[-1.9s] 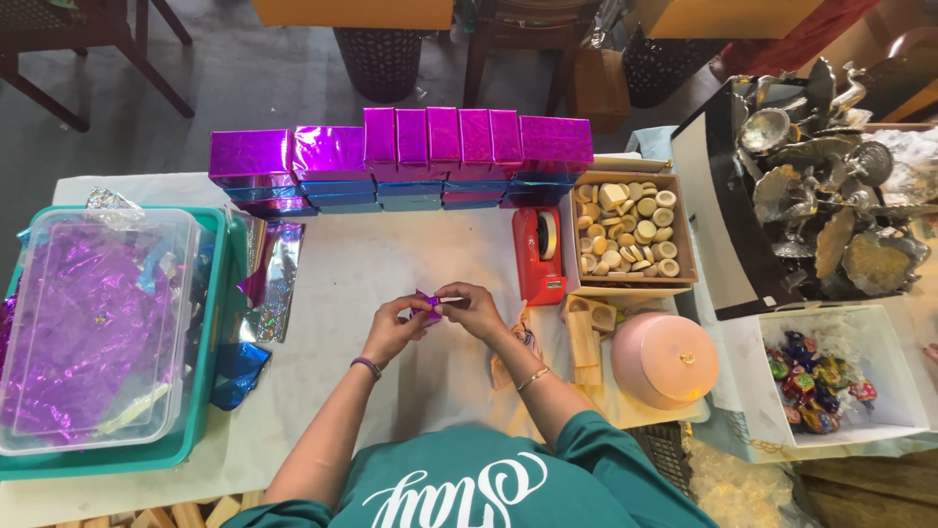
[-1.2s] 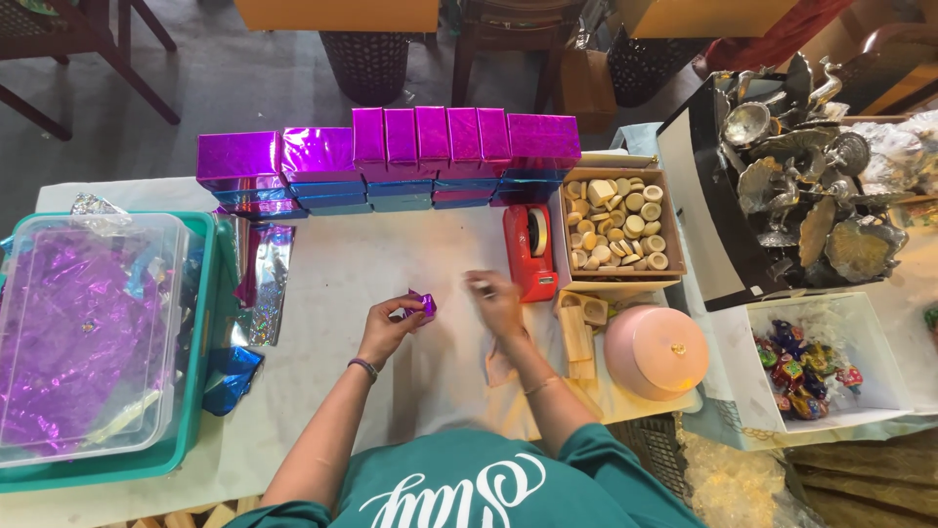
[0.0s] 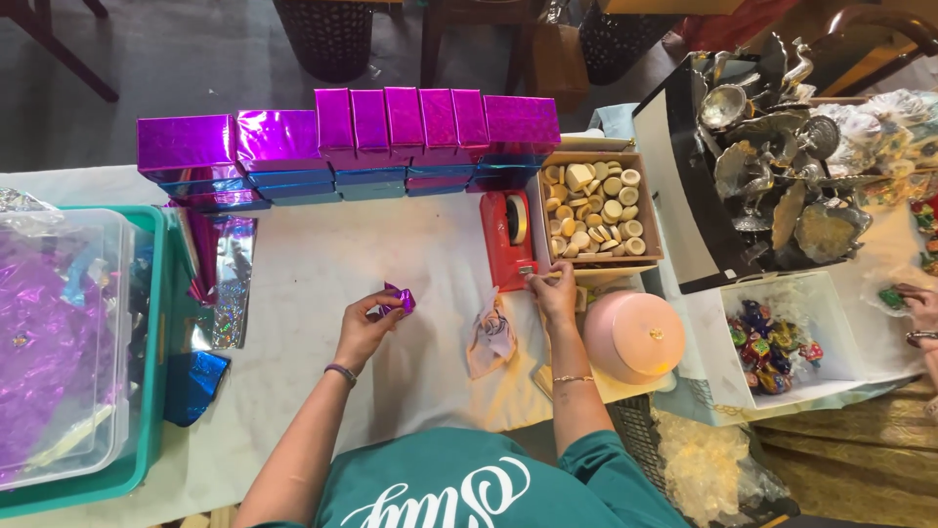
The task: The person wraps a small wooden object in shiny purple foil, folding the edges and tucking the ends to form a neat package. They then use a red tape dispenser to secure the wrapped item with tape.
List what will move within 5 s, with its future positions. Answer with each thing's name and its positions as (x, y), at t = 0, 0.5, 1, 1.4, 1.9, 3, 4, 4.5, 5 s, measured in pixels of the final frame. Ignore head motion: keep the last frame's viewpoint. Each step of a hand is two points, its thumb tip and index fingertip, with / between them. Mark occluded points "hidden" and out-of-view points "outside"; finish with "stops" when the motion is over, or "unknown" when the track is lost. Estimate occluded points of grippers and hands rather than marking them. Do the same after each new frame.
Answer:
small box wrapped in purple foil: (399, 299) (401, 299) (400, 300) (400, 301) (398, 303) (398, 303) (400, 272) (414, 299) (413, 302)
piece of clear tape: (539, 274) (488, 295) (429, 320) (428, 309) (419, 309) hidden hidden hidden hidden
left hand: (400, 311)/(401, 304) (402, 310)/(403, 303) (401, 311)/(401, 305) (402, 312)/(403, 305) (402, 312)/(403, 307) (400, 313)/(400, 305) (383, 298)/(372, 277) (369, 327)/(365, 296) (385, 280)/(385, 268)
right hand: (528, 275)/(550, 268) (490, 310)/(488, 305) (424, 326)/(433, 307) (415, 314)/(437, 302) (413, 310)/(434, 301) (419, 317)/(426, 293) (427, 314)/(451, 272) (411, 315)/(418, 279) (408, 321)/(413, 288)

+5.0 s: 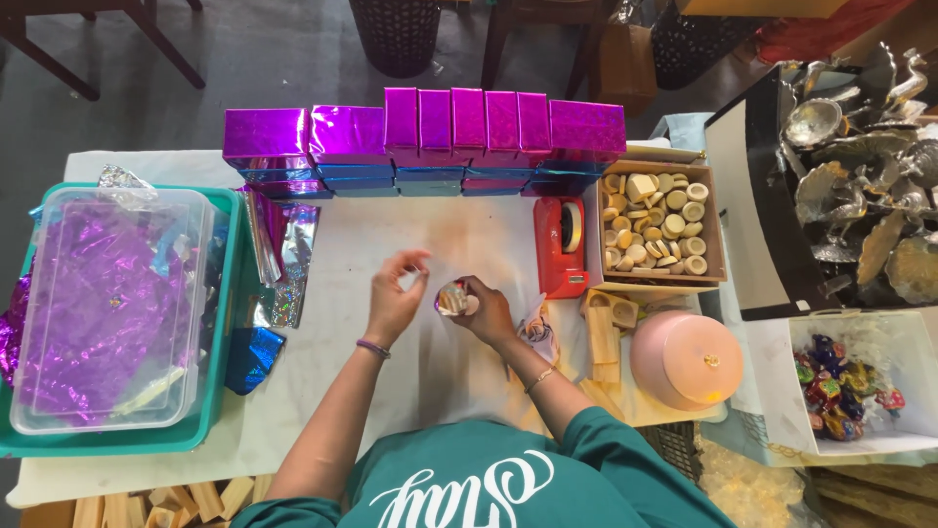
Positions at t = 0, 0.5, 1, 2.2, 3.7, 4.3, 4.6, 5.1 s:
small box wrapped in purple foil: (456, 299) (461, 300) (465, 290) (439, 288) stops
left hand: (431, 276)/(432, 263) (440, 282)/(436, 261) (481, 290)/(476, 287) (437, 292)/(431, 286) stops
right hand: (449, 317)/(457, 285) (450, 315)/(460, 293) (456, 307)/(464, 290) (441, 300)/(440, 277) (437, 296)/(440, 280) (437, 298)/(438, 274) (438, 299)/(446, 268) (438, 297)/(436, 281)

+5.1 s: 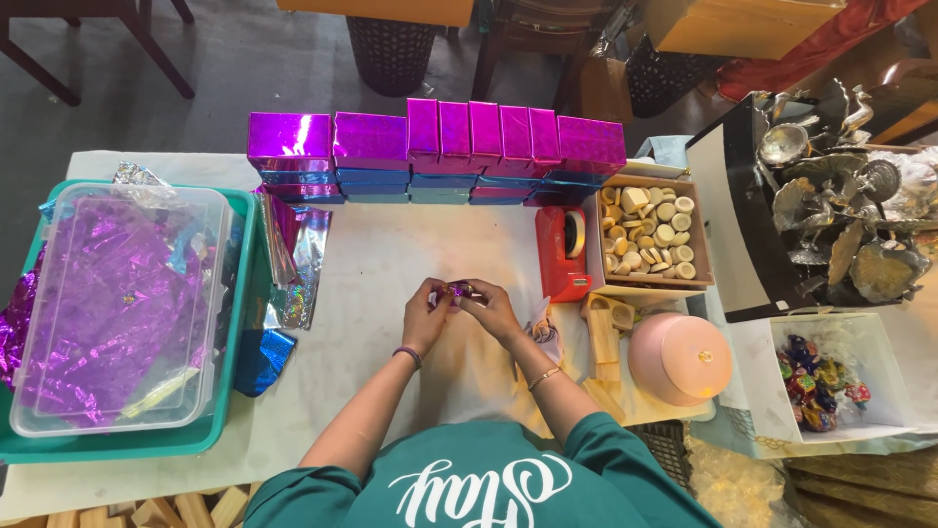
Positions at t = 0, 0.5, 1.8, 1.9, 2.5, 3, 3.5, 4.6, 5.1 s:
left hand: (450, 292)/(447, 292) (449, 293)/(447, 280) (446, 298)/(436, 267) (435, 292)/(430, 265) (445, 295)/(427, 270) (447, 298)/(439, 276) (452, 298)/(455, 291) stops
right hand: (458, 299)/(454, 284) (460, 298)/(460, 285) (461, 299)/(460, 289) (461, 299)/(461, 289) (460, 299)/(459, 291) (453, 285)/(461, 240) (467, 314)/(465, 283) (473, 292)/(480, 275) (474, 300)/(472, 296)

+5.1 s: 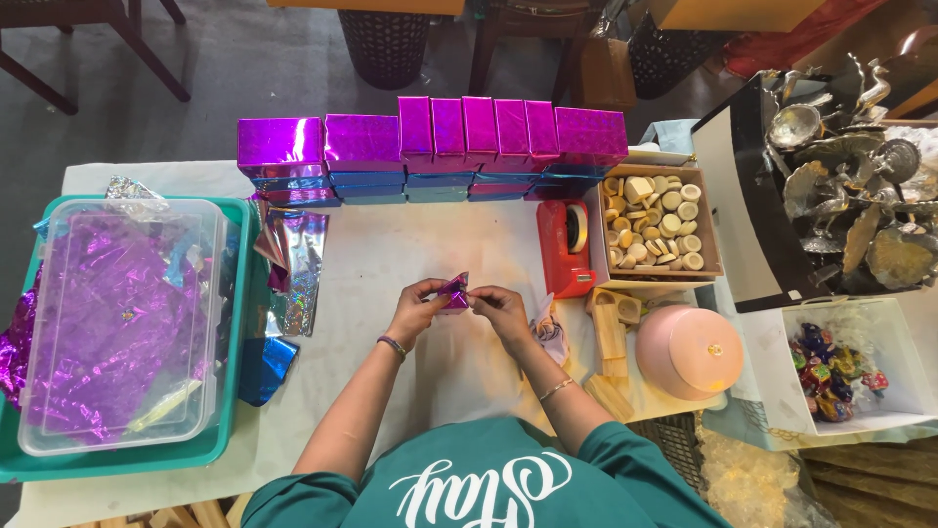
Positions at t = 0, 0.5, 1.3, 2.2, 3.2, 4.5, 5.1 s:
right hand: (471, 299)/(468, 295) (461, 299)/(466, 266) (460, 298)/(462, 268) (463, 281)/(461, 255) (460, 297)/(452, 280) (461, 301)/(468, 256) (459, 304)/(467, 249)

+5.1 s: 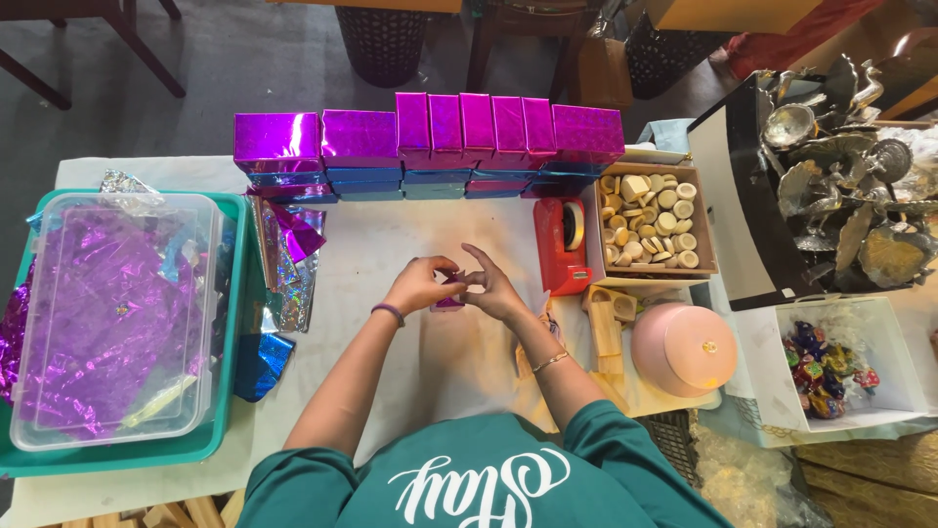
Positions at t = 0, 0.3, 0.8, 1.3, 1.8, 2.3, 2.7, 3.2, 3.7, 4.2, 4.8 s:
left hand: (461, 278)/(455, 266) (454, 280)/(459, 276) (456, 282)/(461, 254) (451, 302)/(443, 269) (445, 287)/(446, 278) (422, 289)/(422, 267) (438, 294)/(425, 267) (442, 296)/(434, 279) (442, 294)/(445, 281) (444, 296)/(449, 281) (442, 299)/(442, 264)
right hand: (457, 299)/(465, 244) (457, 296)/(463, 256) (460, 294)/(464, 268) (457, 310)/(466, 263) (453, 298)/(455, 268) (453, 296)/(454, 267) (451, 297)/(451, 268) (450, 281)/(449, 248) (466, 292)/(466, 274) (459, 294)/(454, 260) (456, 293)/(462, 266)

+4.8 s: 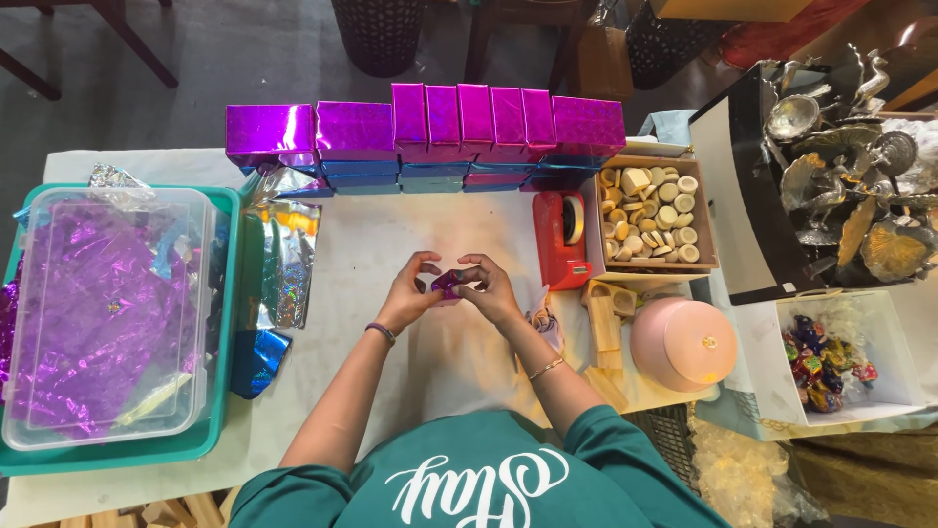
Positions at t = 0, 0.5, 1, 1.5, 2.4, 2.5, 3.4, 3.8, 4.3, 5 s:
left hand: (440, 296)/(440, 260) (453, 299)/(456, 274) (448, 296)/(432, 234) (459, 273)/(447, 253) (453, 280)/(459, 277) (451, 279)/(458, 279) (448, 281)/(446, 277) (449, 288)/(451, 280) (449, 304)/(456, 300) (445, 293)/(440, 277)

